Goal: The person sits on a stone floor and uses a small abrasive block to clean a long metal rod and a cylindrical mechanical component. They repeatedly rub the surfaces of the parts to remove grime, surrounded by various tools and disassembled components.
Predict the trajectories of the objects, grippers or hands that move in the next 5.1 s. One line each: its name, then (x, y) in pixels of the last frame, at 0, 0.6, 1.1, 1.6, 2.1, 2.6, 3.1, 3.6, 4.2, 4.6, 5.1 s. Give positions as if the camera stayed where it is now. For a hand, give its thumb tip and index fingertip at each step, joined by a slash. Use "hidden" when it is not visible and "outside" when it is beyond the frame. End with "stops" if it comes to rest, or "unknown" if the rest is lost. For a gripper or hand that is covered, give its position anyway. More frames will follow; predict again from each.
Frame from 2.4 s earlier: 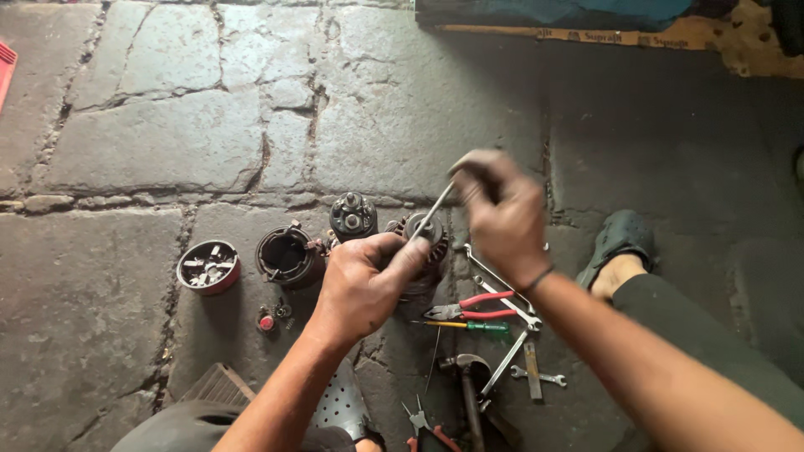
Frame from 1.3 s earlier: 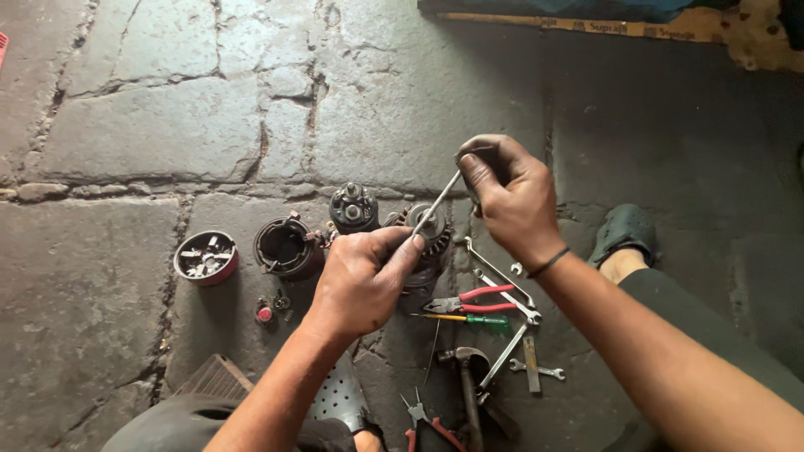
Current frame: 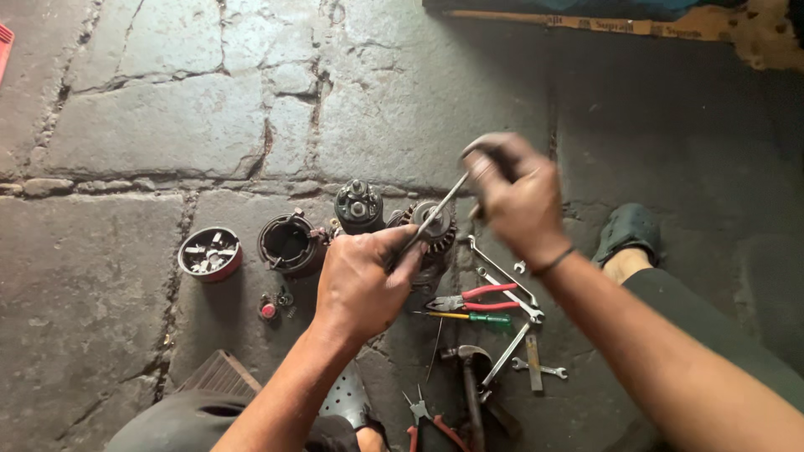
long thin metal rod: (427, 222) (424, 225) (427, 223) (434, 196) (518, 236) (574, 266) (579, 226) (576, 222) (588, 215) (574, 222) (531, 225)
dark folded abrasive pad: (492, 167) (460, 197) (476, 188) (601, 131) (548, 181) (579, 151) (740, 108) outside (725, 166) (704, 163) (593, 201)
left hand: (419, 248)/(421, 239) (424, 246)/(424, 232) (424, 242)/(426, 225) (429, 233)/(419, 217) (516, 252)/(511, 242) (561, 294)/(567, 273) (550, 259)/(571, 273) (551, 251)/(569, 270) (552, 241)/(566, 259) (538, 243)/(553, 264) (507, 250)/(512, 242)
right hand: (471, 159)/(467, 158) (442, 194)/(439, 188) (452, 180)/(450, 177) (601, 113)/(595, 116) (590, 147)/(552, 152) (591, 136)/(591, 147) (795, 79)/(748, 89) outside (726, 145)/(722, 144) (668, 158)/(680, 150) (565, 189)/(572, 179)

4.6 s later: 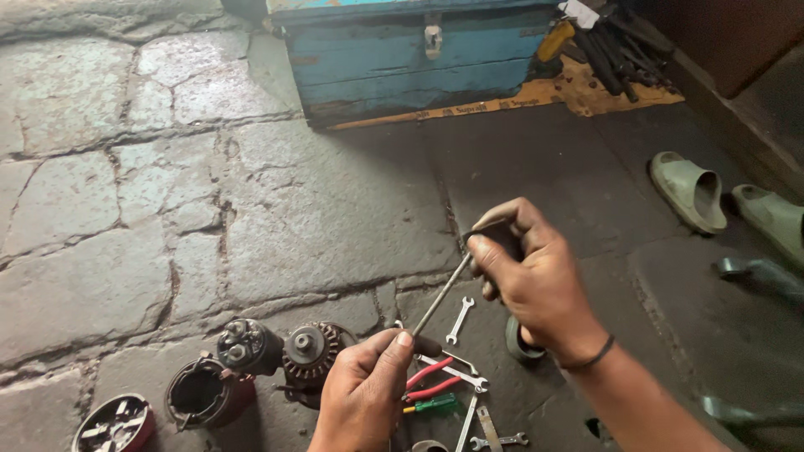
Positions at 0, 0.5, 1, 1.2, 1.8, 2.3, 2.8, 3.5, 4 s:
long thin metal rod: (432, 309) (400, 321) (391, 315) (379, 306) (388, 278) (362, 275) (378, 296) (394, 308) (394, 297)
dark folded abrasive pad: (498, 241) (422, 297) (435, 259) (434, 258) (435, 267) (355, 265) (380, 264) (400, 268) (398, 276)
left hand: (405, 338)/(427, 352) (381, 353)/(389, 340) (389, 344)/(392, 322) (380, 348)/(378, 322) (385, 330)/(396, 311) (365, 331)/(378, 331) (376, 328)/(378, 351) (378, 333)/(382, 373) (384, 323)/(393, 363)
right hand: (471, 244)/(478, 234) (397, 293)/(400, 282) (412, 264)/(417, 256) (413, 259)/(416, 258) (433, 232)/(423, 244) (357, 267)/(332, 273) (380, 249)/(381, 300) (402, 250)/(378, 294) (392, 261)/(371, 305)

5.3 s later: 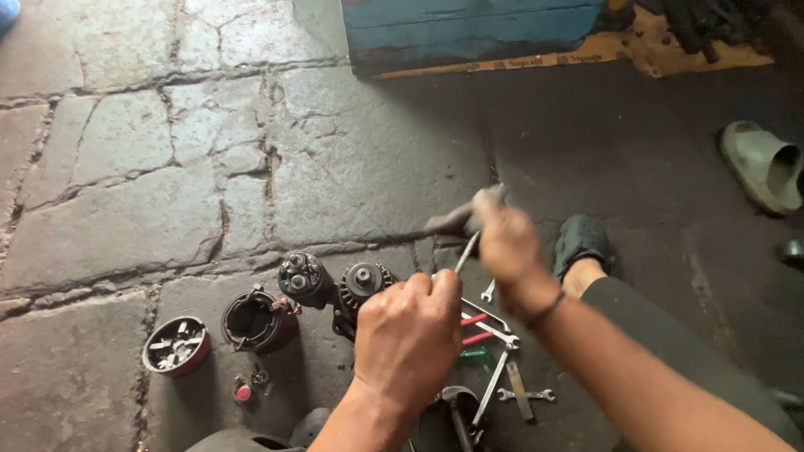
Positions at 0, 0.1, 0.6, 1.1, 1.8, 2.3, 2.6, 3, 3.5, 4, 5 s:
long thin metal rod: (462, 260) (462, 266) (462, 258) (459, 254) (465, 261) (465, 264) (460, 256) (463, 258) (456, 263) (435, 245) (437, 240)
dark folded abrasive pad: (490, 201) (494, 201) (494, 196) (469, 229) (504, 185) (495, 204) (500, 181) (490, 211) (567, 148) (490, 268) (520, 250)
left hand: (448, 298)/(442, 304) (459, 289)/(441, 311) (439, 281)/(445, 321) (430, 275)/(435, 322) (455, 291)/(435, 320) (459, 298)/(441, 313) (444, 281)/(452, 320) (430, 273)/(441, 320) (428, 284)/(436, 331) (402, 270)/(413, 318) (402, 267)/(411, 317)
right hand: (479, 203)/(450, 233) (478, 209)/(447, 238) (487, 190)/(442, 229) (478, 211)/(439, 244) (500, 184)/(458, 220) (486, 200)/(455, 233) (491, 187)/(456, 220) (469, 231)/(433, 260) (549, 147)/(509, 156) (476, 275)/(488, 279) (505, 242)/(492, 236)

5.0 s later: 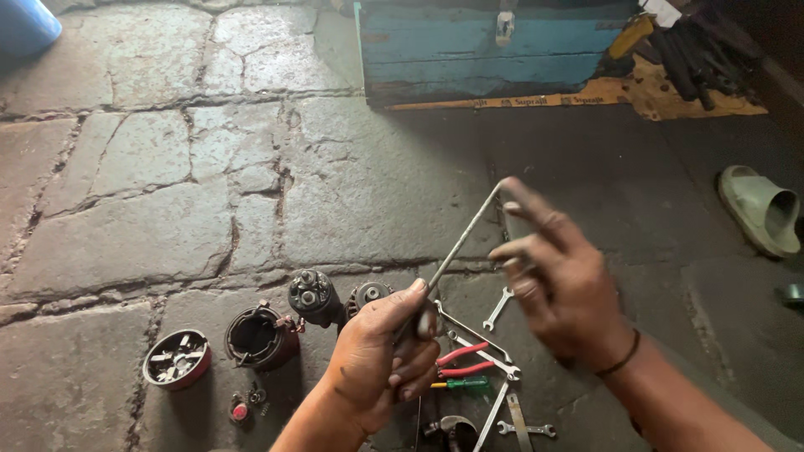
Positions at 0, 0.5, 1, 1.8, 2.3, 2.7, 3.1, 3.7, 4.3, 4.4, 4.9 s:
long thin metal rod: (448, 257) (454, 260) (459, 265) (460, 266) (457, 267) (454, 273) (434, 271) (457, 280) (459, 283) (459, 283) (446, 286)
dark folded abrasive pad: (528, 270) (542, 253) (538, 249) (528, 252) (521, 253) (521, 251) (511, 255) (511, 240) (501, 243) (510, 230) (481, 273)
left hand: (414, 282)/(421, 330) (430, 288)/(437, 332) (450, 299)/(448, 323) (451, 300)/(441, 325) (448, 295)/(439, 323) (448, 294)/(438, 320) (432, 292)/(430, 275) (449, 316)/(451, 292) (450, 315)/(452, 293) (450, 312)/(452, 294) (443, 299)/(452, 282)
right hand: (513, 261)/(501, 256) (526, 248)/(509, 237) (557, 233)/(514, 220) (538, 225)/(522, 242) (521, 238)/(519, 237) (516, 247)/(515, 232) (502, 248)/(500, 244) (492, 237)/(494, 231) (483, 246)/(482, 243) (495, 225)/(497, 222) (467, 264)/(472, 258)

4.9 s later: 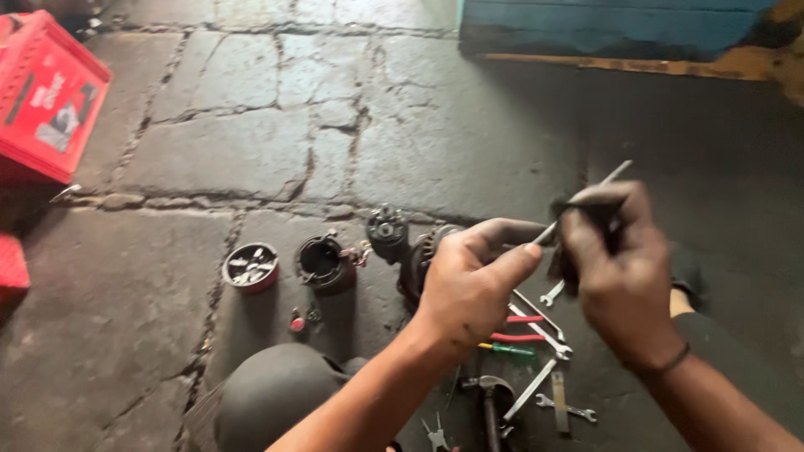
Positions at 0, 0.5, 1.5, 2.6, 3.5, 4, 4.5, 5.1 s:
long thin metal rod: (543, 236) (543, 232) (542, 243) (542, 211) (548, 235) (553, 230) (550, 245) (559, 236)
dark folded abrasive pad: (587, 229) (595, 206) (551, 238) (628, 232) (597, 207) (562, 234) (615, 206) (628, 198)
left hand: (538, 248)/(547, 234) (534, 255)/(549, 234) (521, 261)/(543, 250) (499, 244)/(536, 249) (533, 269)/(528, 284) (523, 272)/(539, 274) (524, 285)/(535, 285) (530, 274)/(536, 252)
right hand: (572, 217)/(580, 211) (583, 195)/(589, 196) (542, 228)/(542, 220) (633, 191)/(604, 190) (587, 186)/(579, 202) (541, 226)/(539, 242) (612, 169)/(595, 181) (613, 163)/(600, 170)

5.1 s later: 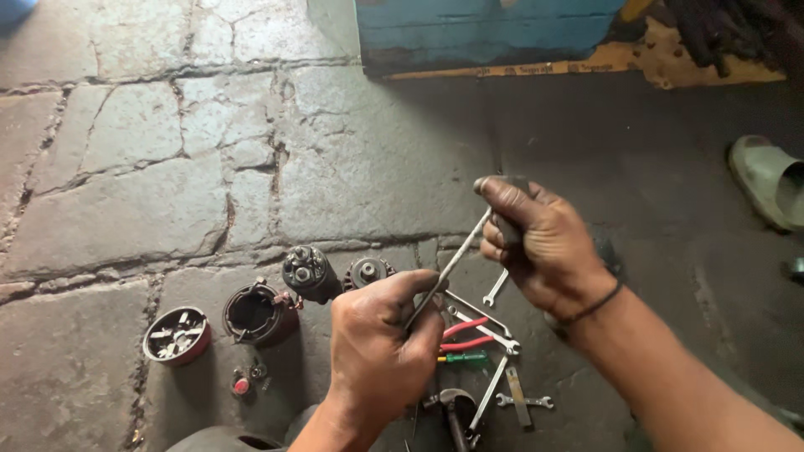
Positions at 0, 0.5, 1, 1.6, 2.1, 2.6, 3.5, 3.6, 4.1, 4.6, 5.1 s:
long thin metal rod: (454, 260) (449, 265) (446, 266) (443, 265) (450, 239) (470, 240) (496, 257) (497, 255) (495, 258) (496, 266) (386, 241)
dark folded abrasive pad: (509, 211) (470, 249) (493, 232) (499, 221) (566, 204) (502, 263) (586, 214) (599, 207) (609, 196) (571, 198) (471, 282)
left hand: (433, 303)/(436, 279) (427, 305)/(441, 290) (426, 306)/(440, 292) (425, 306)/(439, 295) (432, 295)/(448, 284) (445, 289)/(467, 301) (450, 299)/(484, 344) (446, 300)/(484, 344) (447, 302)/(488, 341) (454, 311)/(476, 317) (388, 236)/(419, 235)
right hand: (488, 181)/(481, 188) (453, 243)/(452, 252) (479, 209)/(471, 218) (483, 194)/(481, 201) (550, 190)/(553, 181) (474, 255)/(454, 252) (585, 164)/(565, 176) (603, 151)/(575, 169) (630, 165)/(610, 167) (565, 187)/(554, 165) (473, 263)/(458, 254)

